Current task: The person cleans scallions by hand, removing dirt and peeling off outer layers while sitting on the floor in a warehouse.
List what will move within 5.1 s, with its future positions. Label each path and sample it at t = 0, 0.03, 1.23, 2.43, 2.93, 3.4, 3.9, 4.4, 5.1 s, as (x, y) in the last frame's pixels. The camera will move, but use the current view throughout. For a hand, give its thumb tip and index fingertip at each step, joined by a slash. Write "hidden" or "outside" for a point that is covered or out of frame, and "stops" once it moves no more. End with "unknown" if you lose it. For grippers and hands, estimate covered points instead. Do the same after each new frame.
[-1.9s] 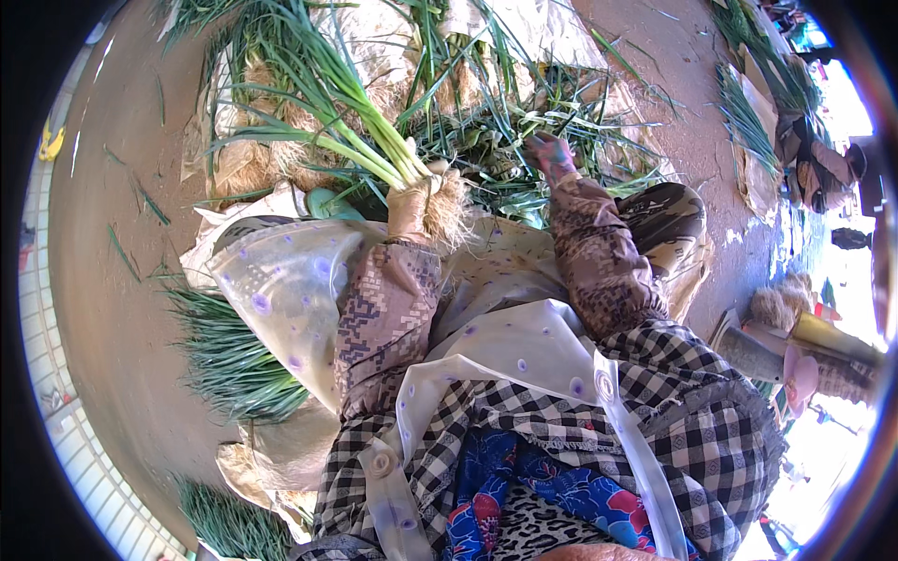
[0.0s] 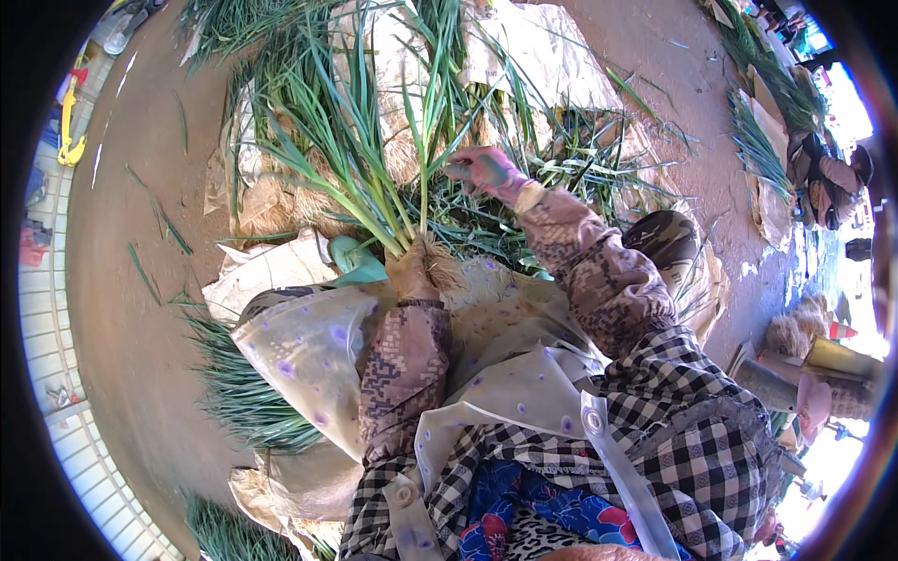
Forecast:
bunch of scallions with roots: (368, 189) (366, 192) (393, 183) (385, 200) (358, 211) (373, 210) (378, 205) (384, 199) (373, 196)
left hand: (420, 234)/(410, 229) (420, 235)/(412, 229) (434, 230)/(447, 215) (439, 230)/(436, 225) (411, 240)/(412, 241) (422, 250)/(423, 243) (424, 241)/(425, 240) (437, 228)/(441, 225) (440, 238)/(443, 231)
right hand: (451, 174)/(446, 167) (446, 175)/(441, 168) (504, 183)/(495, 165) (428, 191)/(436, 196) (422, 198)/(436, 201) (416, 196)/(418, 199) (435, 230)/(441, 226) (483, 180)/(470, 184) (420, 203)/(425, 204)

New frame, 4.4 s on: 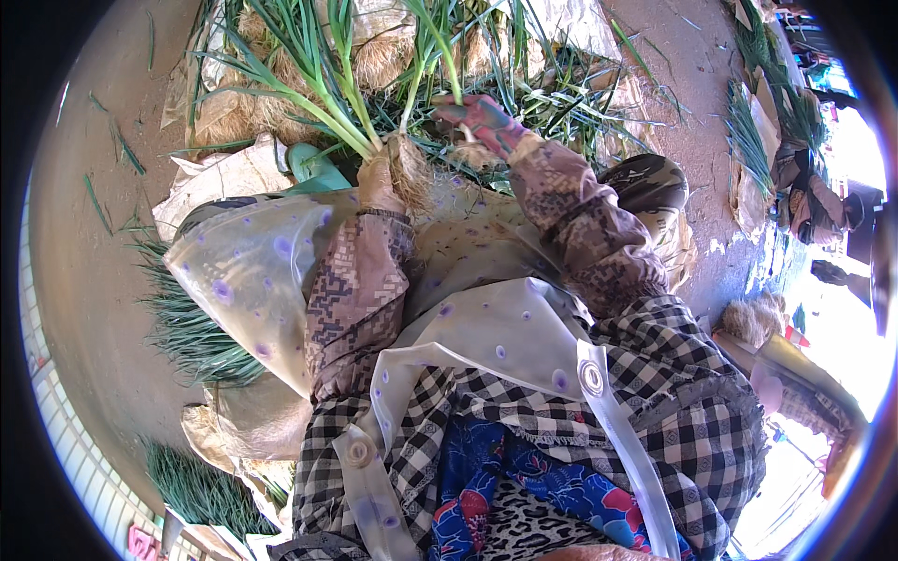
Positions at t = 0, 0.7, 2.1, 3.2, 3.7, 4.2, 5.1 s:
bunch of scallions with roots: (337, 105) (325, 101) (346, 95) (336, 96) (312, 77) outside (302, 37)
left hand: (395, 140)/(400, 137) (397, 151)/(401, 144) (417, 158)/(412, 161) (426, 185)/(426, 174) (342, 53)/(353, 60) (240, 1)/outside (305, 119)/(323, 114)
right hand: (454, 91)/(438, 95) (378, 111)/(384, 113) (376, 92)/(389, 87) (422, 164)/(388, 144) (431, 96)/(411, 83) outside (659, 37)/(653, 28)

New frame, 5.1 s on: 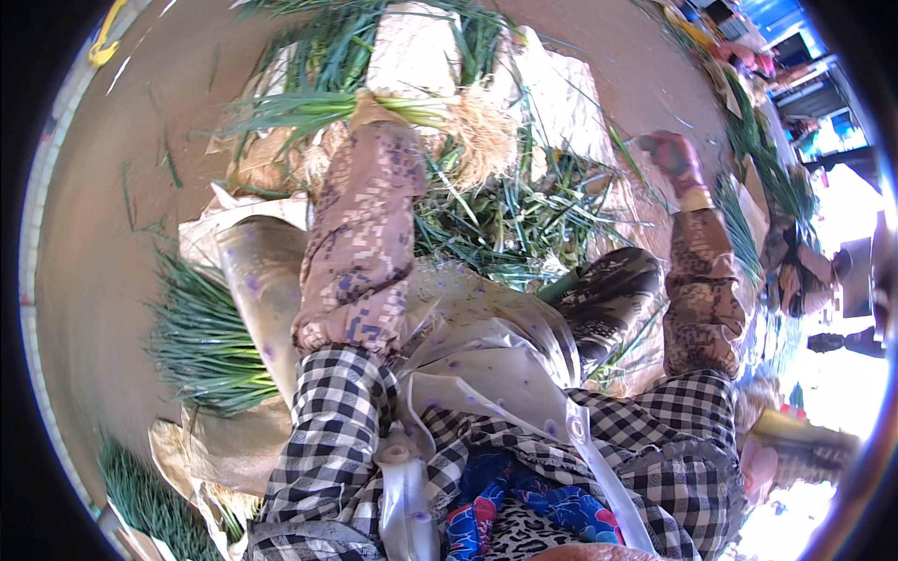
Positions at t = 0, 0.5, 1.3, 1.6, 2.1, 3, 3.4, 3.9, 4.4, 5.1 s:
bunch of scallions with roots: (372, 109) (391, 111) (384, 133) (384, 184) (384, 197) (159, 218) (178, 360) (217, 383) hidden hidden
heap of peeled scallion leaves: (505, 217) (505, 217) (505, 217) (505, 217) (505, 217) (505, 217) (505, 217) (505, 217) (520, 224) (546, 207)
left hand: (359, 183)/(375, 183) (361, 191)/(375, 191) (376, 113)/(388, 115) (411, 178)/(421, 177) (433, 214)/(431, 218) (242, 261)/(253, 252) (236, 357)/(231, 368) (256, 385)/(241, 404) (371, 185)/(363, 170) (388, 232)/(355, 238)
right hand: (656, 146)/(652, 138) (502, 146)/(492, 160) (491, 180)/(486, 155) (486, 220)/(473, 221) (392, 174)/(397, 179) (549, 204)/(549, 198) (527, 218)/(524, 213) (490, 186)/(488, 184) (466, 188)/(467, 172) (582, 191)/(584, 195)

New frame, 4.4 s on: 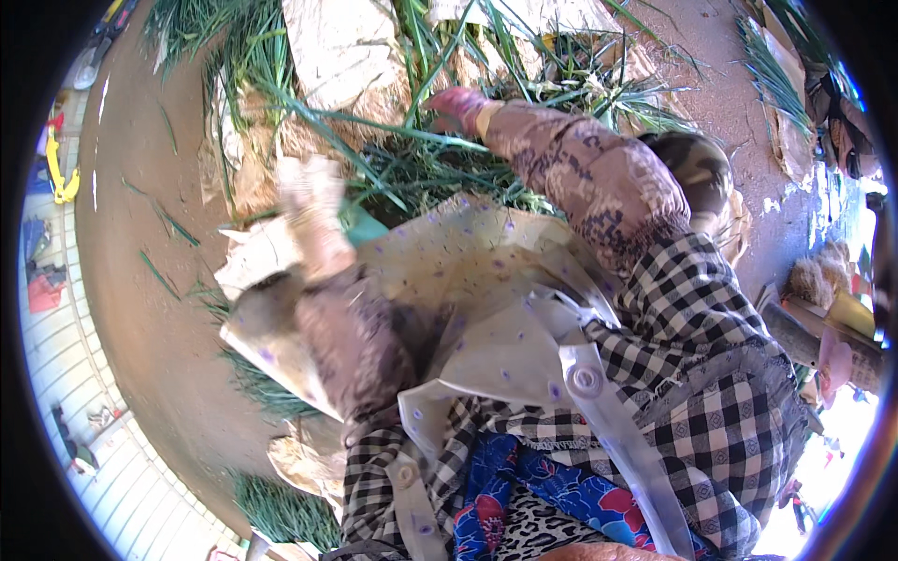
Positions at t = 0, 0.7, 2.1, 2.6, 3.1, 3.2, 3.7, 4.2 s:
heap of peeled scallion leaves: (449, 165) (505, 120) (533, 104) (691, 133) (662, 137) (647, 113) (601, 80) (659, 198)
left hand: (318, 181)/(310, 168) (387, 196)/(359, 214) (411, 134)/(413, 122) (365, 136)/(368, 130) (379, 149)/(387, 148) (373, 162)/(379, 159) (403, 206)/(408, 205) (428, 192)/(433, 186)
right hand: (437, 123)/(432, 108) (566, 77)/(571, 80) (575, 60)/(572, 39) (719, 133)/(725, 121) (624, 165)/(630, 162) (595, 150)/(600, 147) (520, 108)/(522, 108) (626, 177)/(628, 175)

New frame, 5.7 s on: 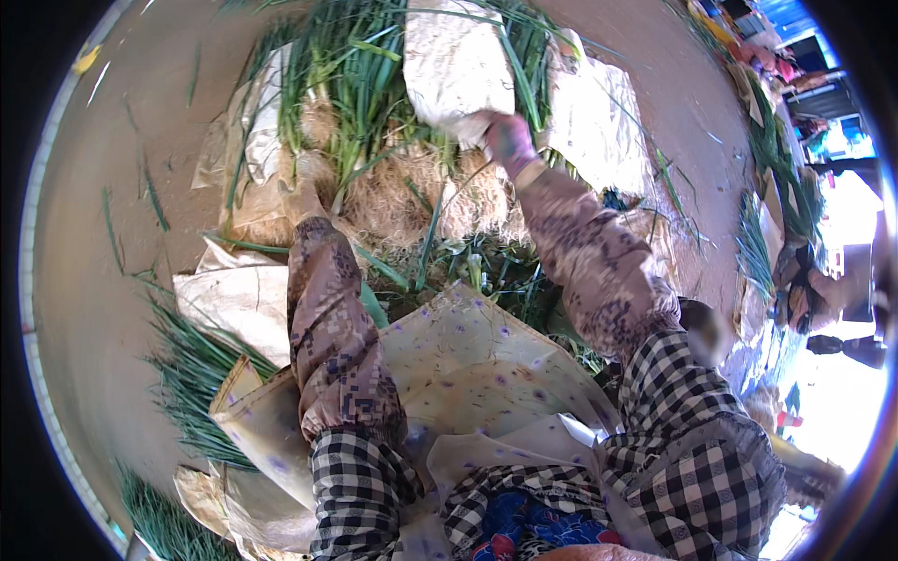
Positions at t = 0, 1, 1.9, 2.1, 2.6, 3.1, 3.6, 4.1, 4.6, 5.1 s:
off-white woven sack: (457, 67) (620, 104) (581, 135) stops
large bundle of scallions: (326, 98) (405, 120) (376, 102) (333, 120) (485, 95) (535, 173) (604, 190) stops
small bunch of scallions: hidden hidden hidden hidden hidden hidden hidden hidden (475, 187) (487, 209)
left hand: (314, 177)/(302, 182) (461, 205)/(425, 177) (395, 123)/(340, 130) (390, 149)/(364, 160) (547, 170)/(528, 153) (516, 270)/(511, 254) (465, 261)/(469, 251) (505, 277)/(502, 271) (487, 284)/(492, 274) (485, 274)/(483, 264)
right hand: (489, 115)/(480, 109) (682, 152)/(670, 142) (523, 168)/(543, 127) (442, 201)/(441, 156) (493, 123)/(478, 109) (513, 219)/(529, 197) (548, 262)/(541, 259) (560, 241)/(538, 236) (501, 194)/(506, 201) (521, 265)/(512, 264)

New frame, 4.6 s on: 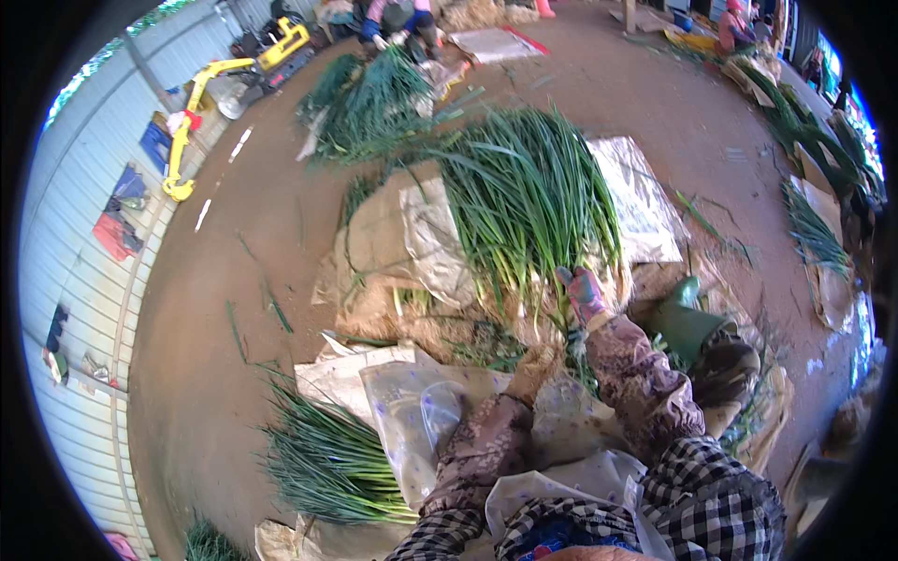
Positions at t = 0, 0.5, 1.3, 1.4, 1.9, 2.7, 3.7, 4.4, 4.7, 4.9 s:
small bunch of scallions: (540, 273) (554, 289) (522, 303) (534, 302) (524, 306) (518, 316) (512, 330) (509, 321) (493, 332) (490, 335)
left hand: (548, 350)/(553, 342) (549, 343)/(549, 335) (537, 349)/(547, 351) (549, 351)/(565, 350) (545, 348)/(547, 343) (547, 356)/(547, 354) (561, 359)/(568, 360) (550, 361)/(565, 353) (546, 350)/(548, 342) (548, 357)/(547, 350)
right hand: (561, 275)/(570, 280) (583, 332)/(575, 332) (540, 303)/(531, 306) (542, 300)/(529, 301) (567, 308)/(555, 307) (560, 322)/(558, 324) (562, 330)/(563, 324) (591, 296)/(591, 297) (558, 357)/(563, 348) (569, 364)/(560, 356)

